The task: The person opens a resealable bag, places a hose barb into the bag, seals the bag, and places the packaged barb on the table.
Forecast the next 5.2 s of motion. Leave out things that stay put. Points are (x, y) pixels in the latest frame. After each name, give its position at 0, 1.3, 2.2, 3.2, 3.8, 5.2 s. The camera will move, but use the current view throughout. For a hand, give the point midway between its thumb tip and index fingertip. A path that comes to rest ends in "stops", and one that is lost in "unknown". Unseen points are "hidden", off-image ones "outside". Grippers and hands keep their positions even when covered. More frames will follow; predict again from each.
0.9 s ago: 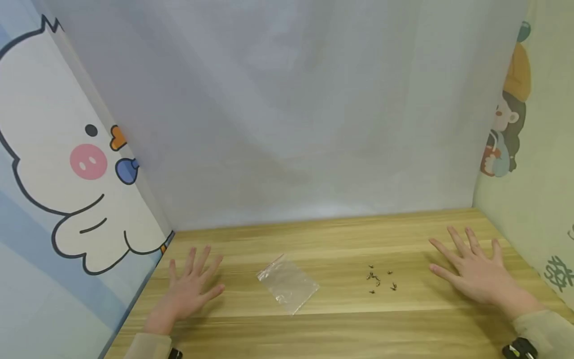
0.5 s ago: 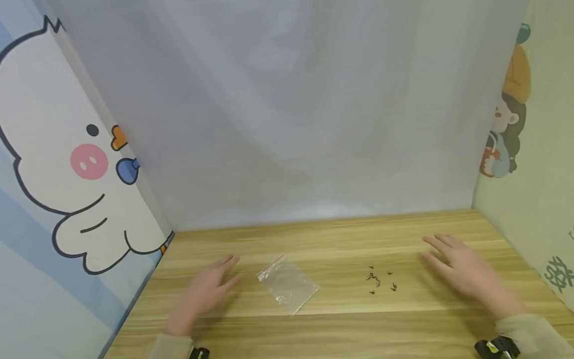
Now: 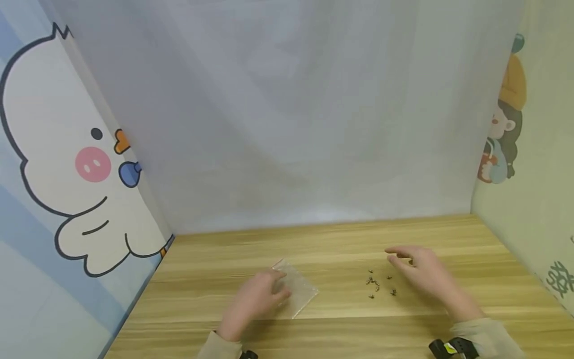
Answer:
clear resealable plastic bag: (294, 288) (294, 286) (315, 298) (318, 305) (320, 303) (312, 307)
left hand: (285, 277) (297, 292) (309, 294) (310, 302) (319, 292) (317, 294)
right hand: (377, 248) (360, 262) (340, 278) (335, 297) (334, 300) (325, 303)

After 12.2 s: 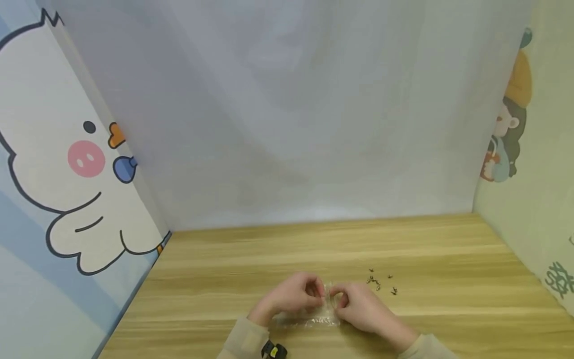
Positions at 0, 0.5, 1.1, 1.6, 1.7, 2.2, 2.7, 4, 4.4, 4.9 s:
clear resealable plastic bag: (312, 312) (313, 312) (314, 311) (316, 311) (317, 310) (317, 310) (316, 309) (318, 308) (321, 305) (321, 304)
left hand: (316, 293) (311, 306) (313, 307) (313, 301) (313, 300) (314, 304) (314, 304) (316, 300) (324, 301) (326, 302)

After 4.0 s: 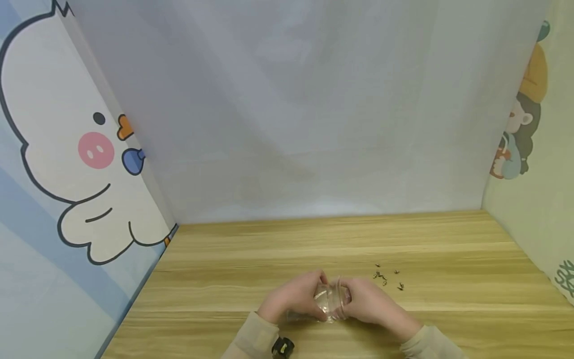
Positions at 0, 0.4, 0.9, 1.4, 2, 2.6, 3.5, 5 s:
left hand: (322, 294) (330, 295) (332, 296) (330, 294) (329, 289) (323, 281) (329, 289) (331, 296)

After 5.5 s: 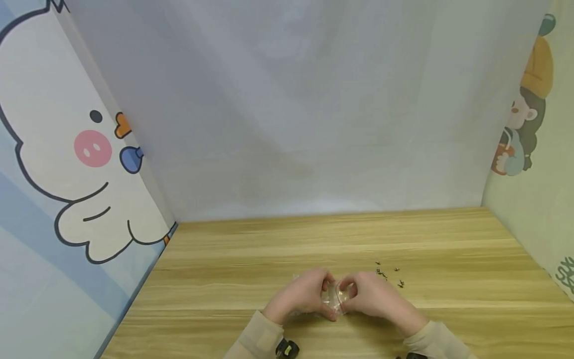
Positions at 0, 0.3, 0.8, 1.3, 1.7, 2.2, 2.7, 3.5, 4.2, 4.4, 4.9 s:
right hand: (334, 294) (336, 294) (339, 294) (343, 291) (366, 282) (385, 279) (390, 278) stops

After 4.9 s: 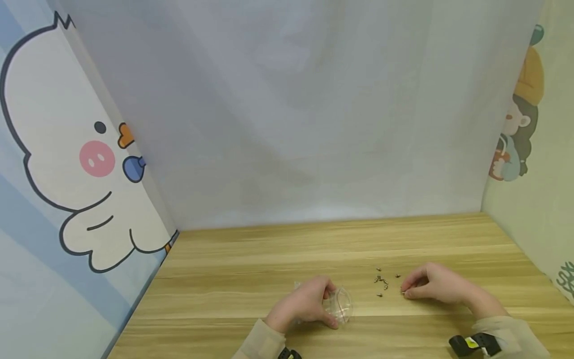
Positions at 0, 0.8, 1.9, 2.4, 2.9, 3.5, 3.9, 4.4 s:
small black hose barb: (404, 292) (396, 284) (344, 299) (341, 300) (341, 298) hidden hidden hidden
right hand: (393, 287) (386, 281) (338, 293) (337, 294) (337, 294) (337, 294) (338, 292) (356, 280)

